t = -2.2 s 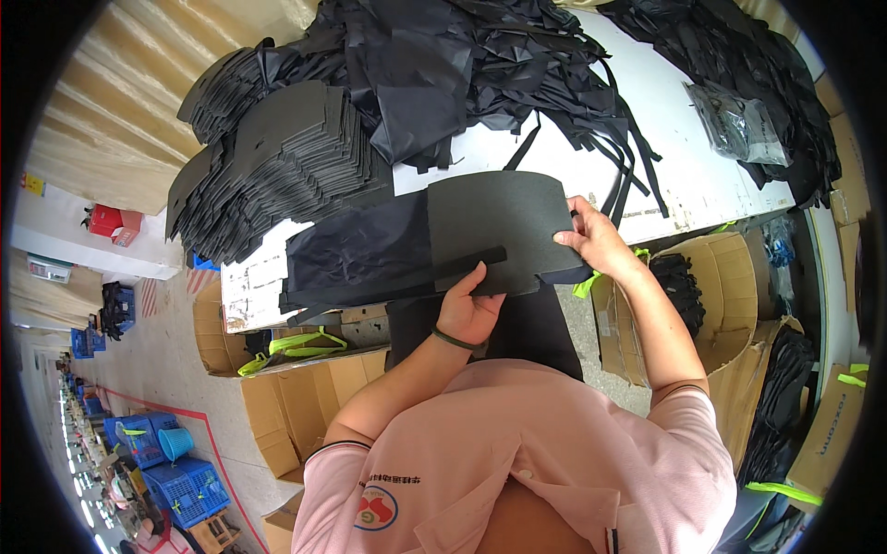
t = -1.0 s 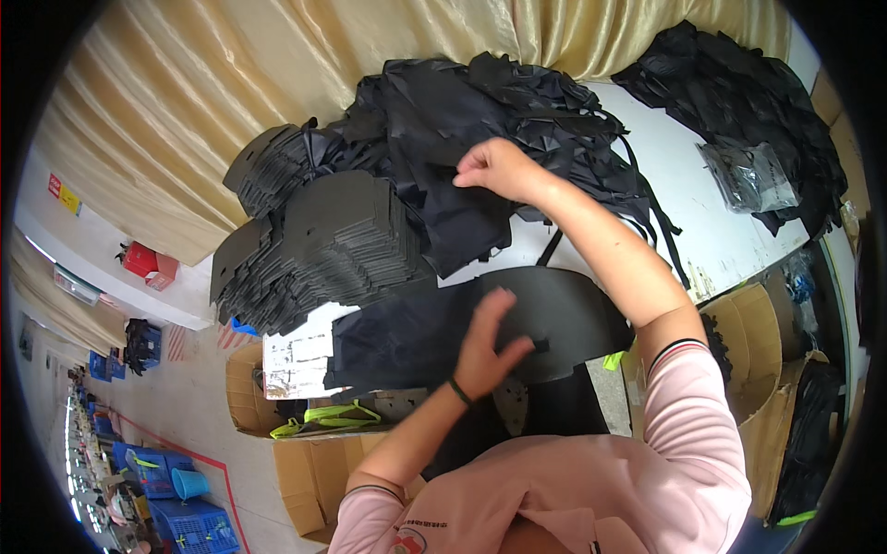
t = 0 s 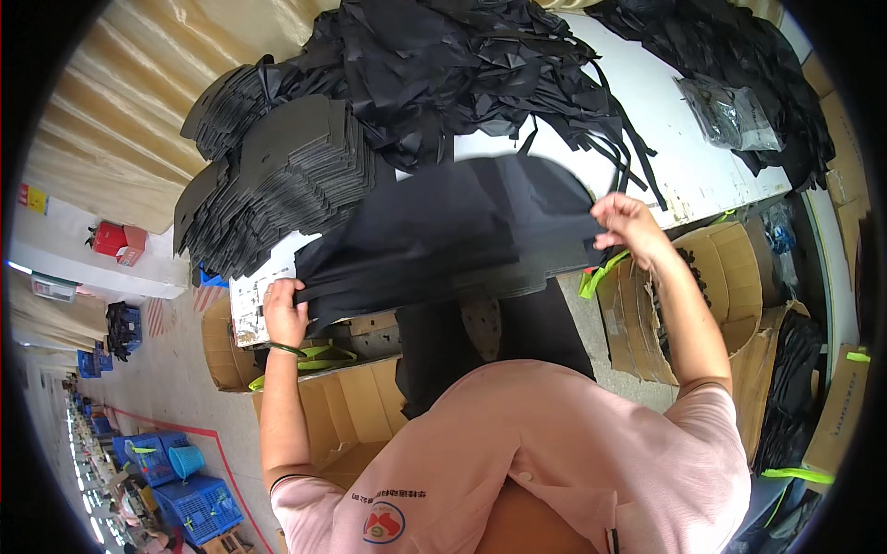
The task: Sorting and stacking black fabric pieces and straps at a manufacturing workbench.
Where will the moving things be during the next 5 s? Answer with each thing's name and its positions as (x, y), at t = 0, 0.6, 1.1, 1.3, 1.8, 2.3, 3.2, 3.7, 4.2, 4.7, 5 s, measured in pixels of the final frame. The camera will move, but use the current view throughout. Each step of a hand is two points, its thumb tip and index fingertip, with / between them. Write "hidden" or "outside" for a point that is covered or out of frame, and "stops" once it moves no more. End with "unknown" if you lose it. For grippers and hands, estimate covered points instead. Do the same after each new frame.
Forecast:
black fabric piece with strap: (443, 233) (456, 240) (431, 251) (419, 250) (409, 249) (424, 246) (396, 291) (402, 258) (387, 261) stops
dark grey slotted foam panel: (286, 132) (286, 132) (286, 132) (286, 132) (285, 137) (278, 111) (422, 202) (512, 236) (507, 232) (506, 232) (516, 242)
left hand: (301, 302)/(299, 289) (315, 307)/(315, 293) (290, 309)/(296, 295) (273, 283)/(280, 262) (284, 192)/(262, 160) (264, 184)/(250, 160) (263, 250)/(244, 218) (306, 291)/(309, 283) (485, 260)/(498, 251) (493, 266)/(496, 255) (532, 346)/(541, 322)
right hand: (602, 217)/(595, 213) (603, 251)/(595, 240) (533, 311)/(507, 258) (506, 282)/(478, 225) (390, 253)/(379, 247) (373, 213)/(381, 214) (508, 212)/(503, 205) (566, 238)/(571, 226) (566, 234)/(566, 221) (566, 239)/(570, 218) (575, 242)/(579, 227)

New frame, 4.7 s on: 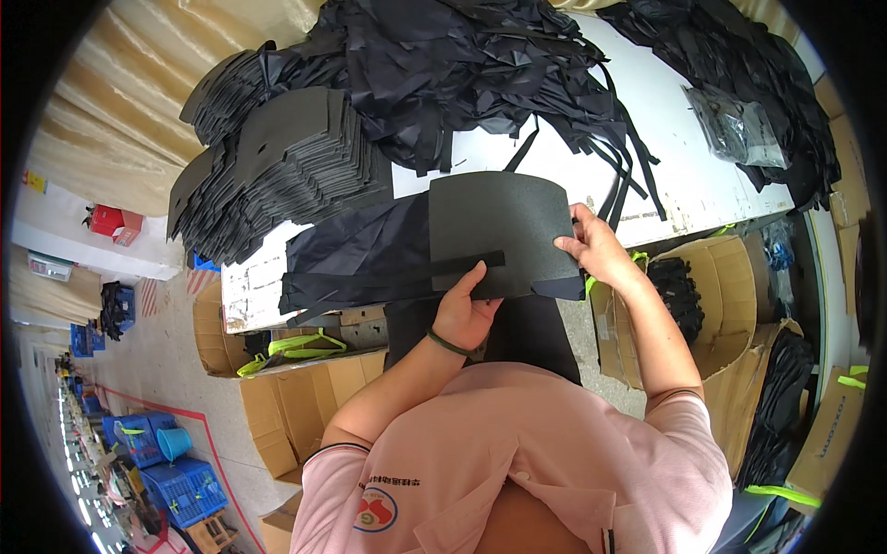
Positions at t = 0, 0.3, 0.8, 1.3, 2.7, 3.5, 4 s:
black fabric piece with strap: (402, 72) (402, 72) (402, 72) (407, 66) (416, 132) (346, 94) (377, 110)
left hand: (482, 266)/(487, 255) (516, 350)/(528, 326) (501, 323)/(521, 266) (505, 313)/(525, 274) (395, 141)/(379, 118) (293, 149)/(287, 142) (467, 158)/(373, 102)
right hand: (559, 243)/(565, 222) (568, 246)/(574, 231) (497, 112)/(495, 70) (459, 64)/(453, 55) (405, 243)/(393, 224) outside (191, 32)/(214, 20)

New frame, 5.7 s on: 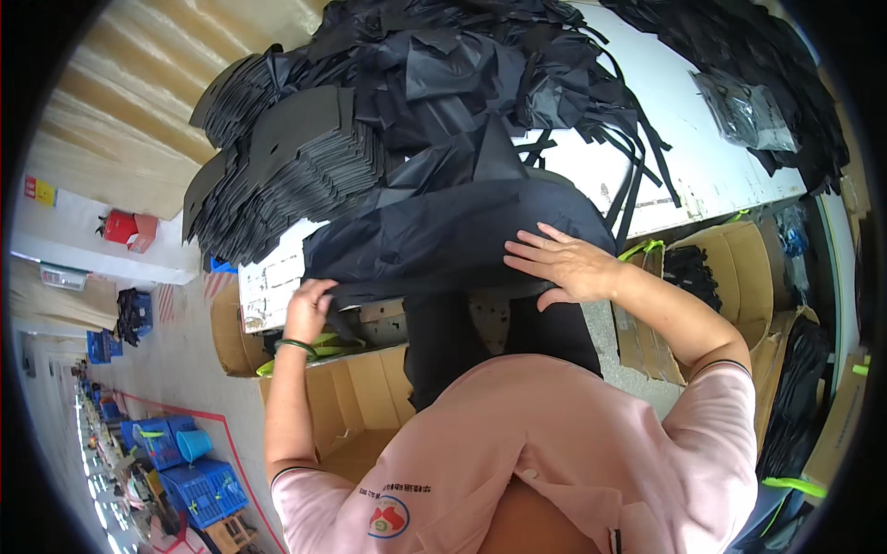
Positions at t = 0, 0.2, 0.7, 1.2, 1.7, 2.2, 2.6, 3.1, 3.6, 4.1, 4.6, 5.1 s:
black fabric piece with strap: (450, 238) (443, 246) (417, 252) (433, 245) (435, 280) (393, 283) (397, 254) stops
dark grey slotted foam panel: (295, 123) (295, 123) (292, 123) (295, 91) (452, 180) (448, 199) (517, 232) (524, 230) (519, 227) (525, 235) (528, 226) (517, 229)
black fabric piece with strap: (464, 159) (464, 159) (464, 159) (464, 159) (464, 159) (464, 159) (464, 159) (464, 159) (464, 159) (464, 159) (469, 150) (441, 100)
left hand: (334, 304)/(339, 289) (272, 302)/(280, 281) (310, 170)/(284, 130) (266, 162)/(262, 139) (370, 237)/(395, 191) (259, 250)/(246, 219) (260, 296)/(255, 290) (496, 268)/(518, 265) (506, 266)/(513, 260) (536, 352)/(550, 351) (521, 307)/(540, 263) (489, 238)/(442, 183)
right hand: (542, 308)/(512, 259) (543, 306)/(510, 256) (391, 236)/(374, 206) (396, 208)/(394, 206) (433, 234)/(411, 203) (531, 212)/(522, 196) (570, 241)/(577, 222) (577, 231)/(578, 217) (574, 239)/(578, 212) (582, 239)/(590, 214) (505, 153)/(525, 151) (359, 7)/outside

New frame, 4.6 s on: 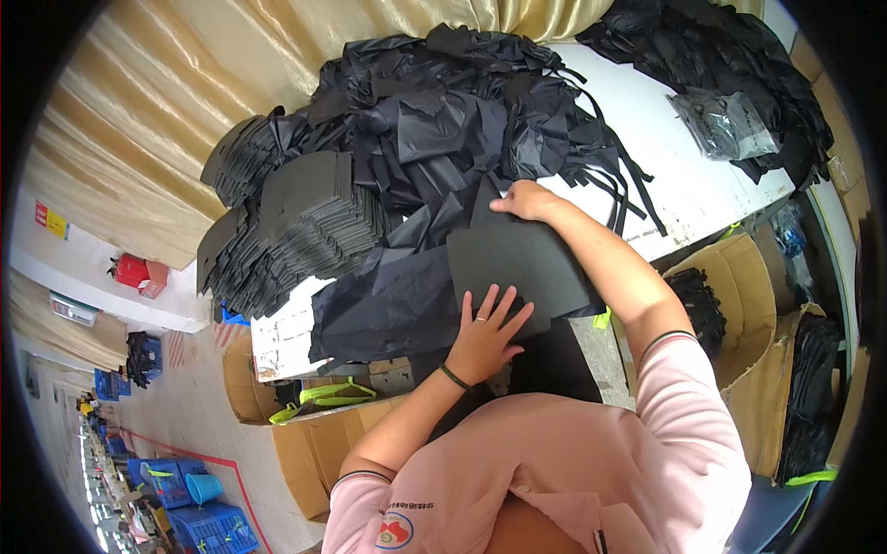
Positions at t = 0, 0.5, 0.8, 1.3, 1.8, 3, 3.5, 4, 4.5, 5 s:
black fabric piece with strap: (457, 208) (422, 171) (319, 200) (249, 205) (324, 207) (188, 302) (216, 285) (383, 283) (456, 292) (409, 312)
left hand: (517, 351)/(530, 308) (479, 291)/(431, 244) (348, 172)/(330, 162) (182, 241)/(196, 196) (355, 289)/(373, 292) (313, 256)/(242, 296) (287, 312)/(250, 308) (307, 350)/(298, 324) (355, 355)/(360, 333) (360, 343)/(361, 330)
right hand: (493, 206)/(512, 202) (345, 88)/(369, 73) (174, 220)/(191, 170) (382, 247)/(362, 226) (294, 151)/(291, 111) (56, 324)/(57, 281) (91, 186)/(105, 143) (535, 210)/(532, 183) (581, 270)/(579, 246) (546, 347)/(509, 299)

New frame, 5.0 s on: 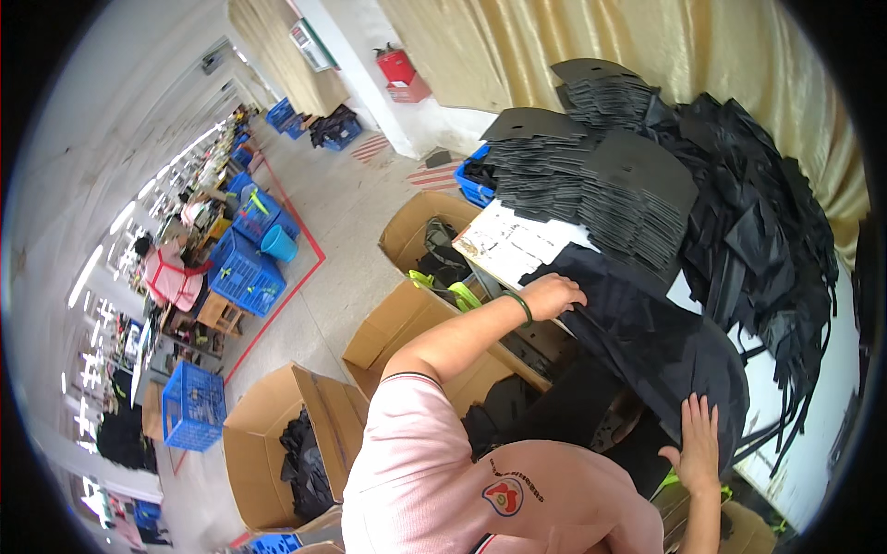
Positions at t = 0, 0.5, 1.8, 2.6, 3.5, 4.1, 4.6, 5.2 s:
black fabric piece with strap: (651, 339) (637, 329) (656, 333) (639, 331) (640, 365) (648, 329) (643, 322) (643, 322)
dark grey slotted foam panel: (644, 166) (644, 166) (644, 166) (721, 192) (720, 281) (702, 385) (710, 388) (720, 388)
left hand: (567, 308)/(580, 302) (553, 260)/(548, 252) (628, 214)/(626, 183) (651, 222)/(672, 196) (658, 293)/(696, 286) (499, 223)/(498, 217) (669, 409)/(678, 429) (678, 399)/(683, 395)
right hand: (666, 455)/(691, 401) (666, 452)/(691, 395) (641, 296)/(639, 288) (688, 288)/(687, 288) (754, 358)/(747, 320) (716, 422)/(725, 414) (730, 417)/(733, 409) (726, 418)/(742, 404)

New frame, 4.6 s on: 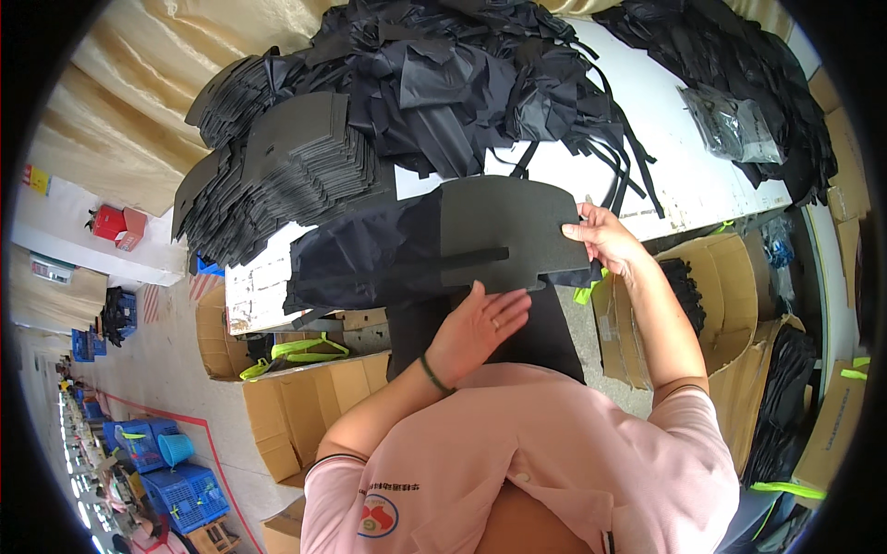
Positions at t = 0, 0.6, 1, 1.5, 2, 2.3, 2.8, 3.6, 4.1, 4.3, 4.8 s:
dark grey slotted foam panel: (510, 233) (511, 229) (514, 224) (505, 226) (542, 250) (542, 250) (542, 250) (542, 250) (542, 250) hidden hidden
black fabric piece with strap: (437, 97) (437, 97) (437, 97) (438, 95) (409, 132) (432, 183) (452, 183) (417, 184) (443, 238) (434, 244) (426, 239)
left hand: (487, 289)/(517, 292) (491, 269)/(495, 260) (518, 329)/(528, 272) (516, 325)/(530, 265) (401, 148)/(379, 91) (414, 173)/(408, 133) (449, 183)/(442, 162) (274, 234)/(266, 226) (316, 296)/(322, 283) (307, 295)/(309, 284) (347, 215)/(364, 191)
right hand: (564, 230)/(562, 219) (561, 233)/(566, 209) (555, 185)/(562, 166) (453, 77)/(463, 66) (438, 146)/(441, 132) (480, 195)/(486, 185) (470, 124)/(456, 105) (613, 115)/(606, 106) (553, 280)/(545, 243) (527, 315)/(501, 264) (367, 234)/(354, 217)

